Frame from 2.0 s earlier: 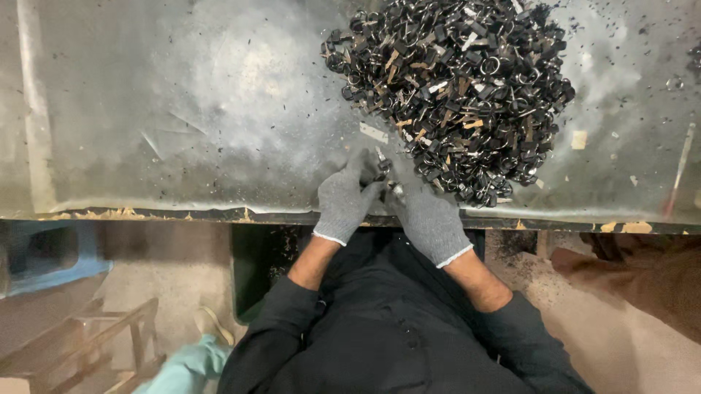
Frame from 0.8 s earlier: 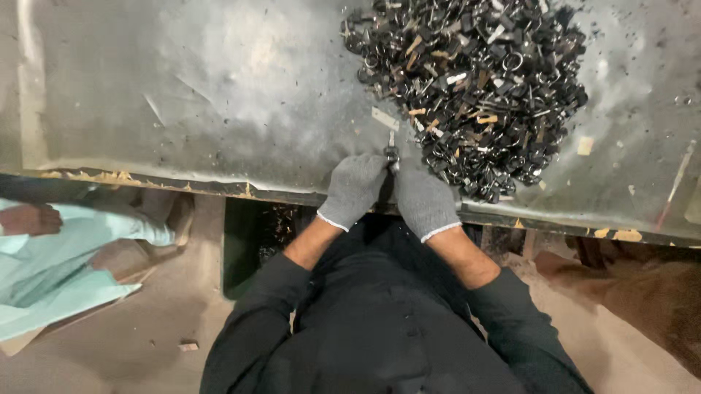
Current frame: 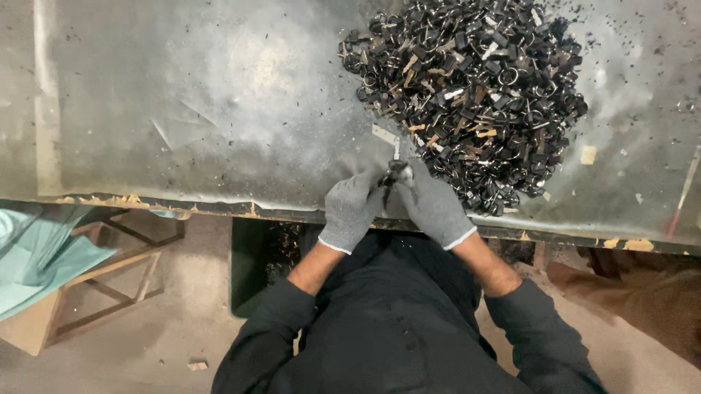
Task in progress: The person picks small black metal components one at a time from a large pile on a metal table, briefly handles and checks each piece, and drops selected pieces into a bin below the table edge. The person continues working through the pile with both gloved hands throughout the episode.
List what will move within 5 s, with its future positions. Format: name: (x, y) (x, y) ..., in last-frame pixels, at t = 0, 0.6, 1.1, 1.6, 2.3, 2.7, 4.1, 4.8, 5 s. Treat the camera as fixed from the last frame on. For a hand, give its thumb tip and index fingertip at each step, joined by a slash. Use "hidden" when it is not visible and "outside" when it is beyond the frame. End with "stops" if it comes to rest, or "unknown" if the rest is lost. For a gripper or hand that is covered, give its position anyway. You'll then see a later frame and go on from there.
black-headed keys on a ring: (395, 169) (388, 182) (388, 184) (387, 172) (390, 168) (393, 168) (402, 173) (391, 181) (394, 180)
small metal trimming tool: (406, 174) (395, 200) (406, 203) (403, 192) (395, 181) (398, 180) (402, 192) (405, 182) (402, 189)
left hand: (375, 190)/(379, 174) (383, 202)/(378, 199) (377, 197)/(377, 177) (385, 187)/(381, 173) (382, 182)/(383, 178) (384, 186)/(387, 180) (386, 192)/(384, 187) (381, 198)/(384, 178) (386, 195)/(391, 183)
right hand: (398, 189)/(408, 153) (394, 211)/(402, 200) (405, 213)/(413, 175) (402, 202)/(412, 174) (407, 192)/(409, 155) (407, 185)/(410, 172) (404, 204)/(415, 178) (400, 195)/(410, 178) (404, 199)/(412, 164)

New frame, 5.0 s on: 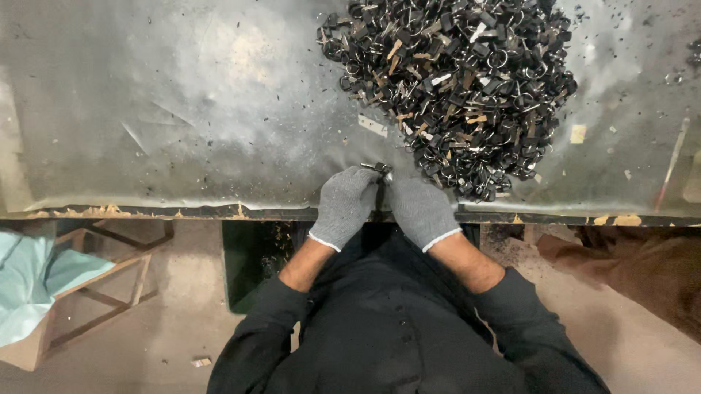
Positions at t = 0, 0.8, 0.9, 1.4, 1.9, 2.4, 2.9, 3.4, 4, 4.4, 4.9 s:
black-headed keys on a ring: (380, 169) (327, 203) hidden hidden hidden hidden hidden hidden hidden hidden hidden
black-headed keys on a ring: hidden hidden hidden hidden (385, 181) (390, 160) (388, 161) (387, 159) (382, 148) (381, 154) (380, 158)
small metal trimming tool: (389, 177) (391, 182) (390, 183) (404, 184) (400, 180) (391, 174) (392, 175) (384, 171) (383, 175) (390, 169) (383, 177)
left hand: (373, 185)/(377, 172) (314, 203)/(317, 195) (319, 196)/(314, 176) (359, 153)/(355, 139) (373, 195)/(373, 184) (373, 176)/(375, 163) (372, 179)/(371, 165) (372, 176)/(374, 166) (370, 176)/(376, 155) (366, 176)/(362, 145) (365, 179)/(365, 174)
right hand: (391, 188)/(397, 151) (392, 190)/(400, 167) (392, 192)/(400, 176) (389, 198)/(402, 166) (390, 192)/(392, 165) (385, 188)/(400, 162) (390, 186)/(399, 167) (394, 182)/(400, 174) (392, 181)/(401, 165) (393, 182)/(399, 156) (387, 183)/(398, 170)

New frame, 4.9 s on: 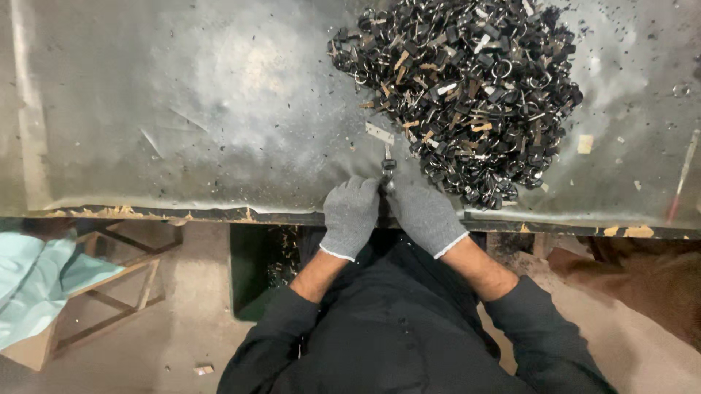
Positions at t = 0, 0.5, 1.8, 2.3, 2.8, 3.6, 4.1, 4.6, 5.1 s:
left hand: (372, 187)/(372, 183) (381, 197)/(371, 199) (377, 179)/(378, 170) (378, 186)/(378, 177) (373, 187)/(378, 168) (375, 187)/(372, 179) (370, 193)/(377, 173) (324, 196)/(324, 187) (397, 166)/(401, 146)
right hand: (394, 192)/(405, 179) (394, 187)/(404, 176) (399, 184)/(403, 175) (396, 186)/(404, 171) (394, 188)/(406, 178) (396, 198)/(405, 173) (395, 192)/(402, 182) (397, 198)/(411, 173) (401, 207)/(402, 179)

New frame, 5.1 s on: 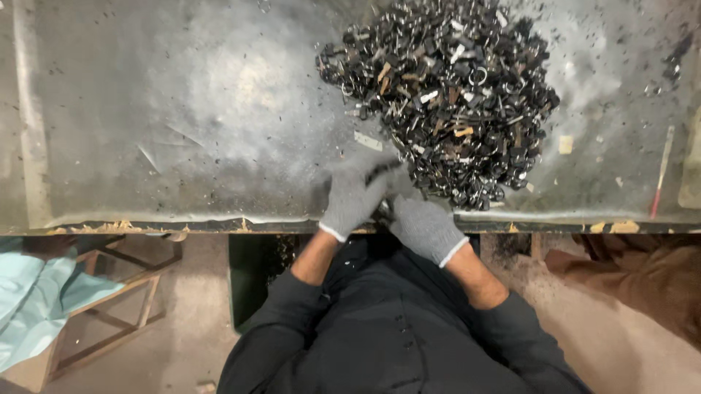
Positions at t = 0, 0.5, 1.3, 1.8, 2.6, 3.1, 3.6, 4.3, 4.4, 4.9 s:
black-headed keys on a ring: (382, 170) (373, 185) (381, 179) (376, 176) (383, 183) (382, 180) (385, 176) (377, 174) (376, 172) (377, 181)
small metal trimming tool: (386, 206) (379, 186) (383, 189) (381, 183) (392, 193) (387, 188) (385, 187) (381, 185) stops
left hand: (387, 173)/(390, 154) (366, 193)/(375, 165) (369, 194)/(373, 185) (368, 190)/(372, 181) (370, 197)/(360, 197) (374, 196)/(367, 201) (383, 179)/(386, 168) (364, 197)/(368, 188) (367, 195)/(371, 184) (367, 192)/(367, 187)
right hand: (394, 213)/(394, 186) (379, 196)/(389, 178) (387, 196)/(396, 187) (389, 195)/(395, 181) (397, 201)/(398, 173) (390, 193)/(400, 179) (388, 212)/(392, 201) (391, 200)/(392, 191) (391, 197)/(392, 187) (391, 194)/(390, 184)

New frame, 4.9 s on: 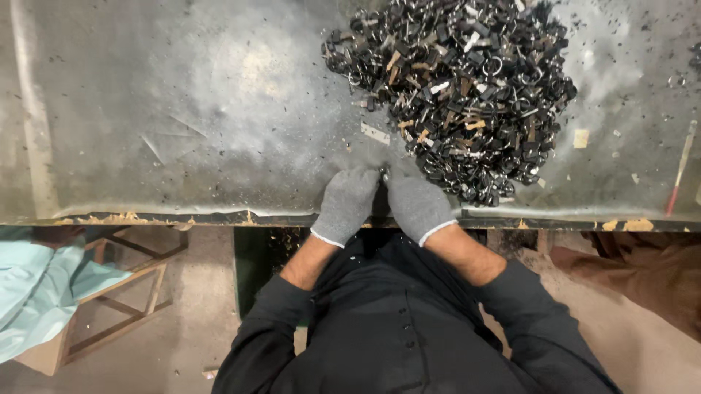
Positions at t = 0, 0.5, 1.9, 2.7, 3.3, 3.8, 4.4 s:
black-headed keys on a ring: (383, 173) (385, 167) (382, 179) (387, 179) (310, 225) hidden hidden
black-headed keys on a ring: hidden hidden hidden hidden hidden (387, 132) (386, 165)
small metal trimming tool: (386, 177) (384, 190) (390, 187) (387, 193) (394, 192) (390, 193) (394, 180)
left hand: (373, 184)/(373, 180) (366, 193)/(373, 171) (374, 195)/(375, 179) (375, 199)/(374, 195) (290, 196)/(284, 190) (386, 140)/(386, 129) (374, 184)/(375, 169)
right hand: (397, 186)/(397, 176) (394, 193)/(399, 181) (393, 192)/(403, 179) (397, 199)/(404, 193) (396, 204)/(404, 188) (393, 211)/(401, 194) (390, 198)/(401, 150)

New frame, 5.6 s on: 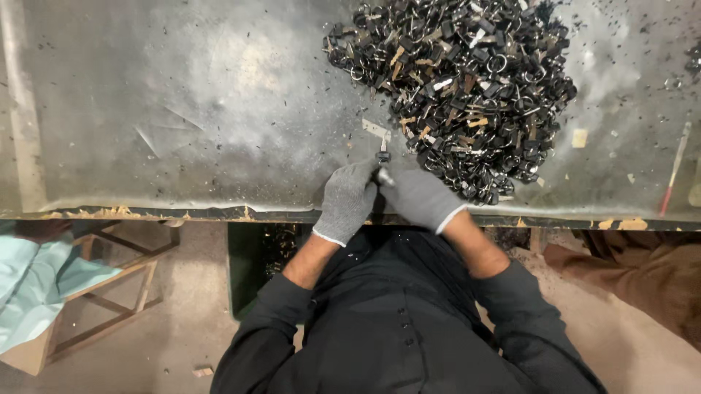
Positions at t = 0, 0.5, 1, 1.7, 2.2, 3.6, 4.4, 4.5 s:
black-headed keys on a ring: (382, 159) (390, 166) (390, 171) (390, 162) (384, 164) stops
small metal trimming tool: (384, 176) (390, 186) (383, 204) (390, 173) (387, 172) (394, 173) (385, 178) (394, 170)
left hand: (369, 181)/(372, 161) (375, 187)/(372, 182) (383, 175)/(389, 160) (377, 177)/(377, 167) (374, 181)/(375, 170) (374, 182)/(372, 179) stops
right hand: (387, 181)/(390, 144) (398, 191)/(403, 186) (386, 216)/(397, 204) (397, 182)/(405, 172) (400, 184)/(408, 167) (394, 181)/(406, 173) (393, 186)/(402, 171) (389, 181)/(393, 168)

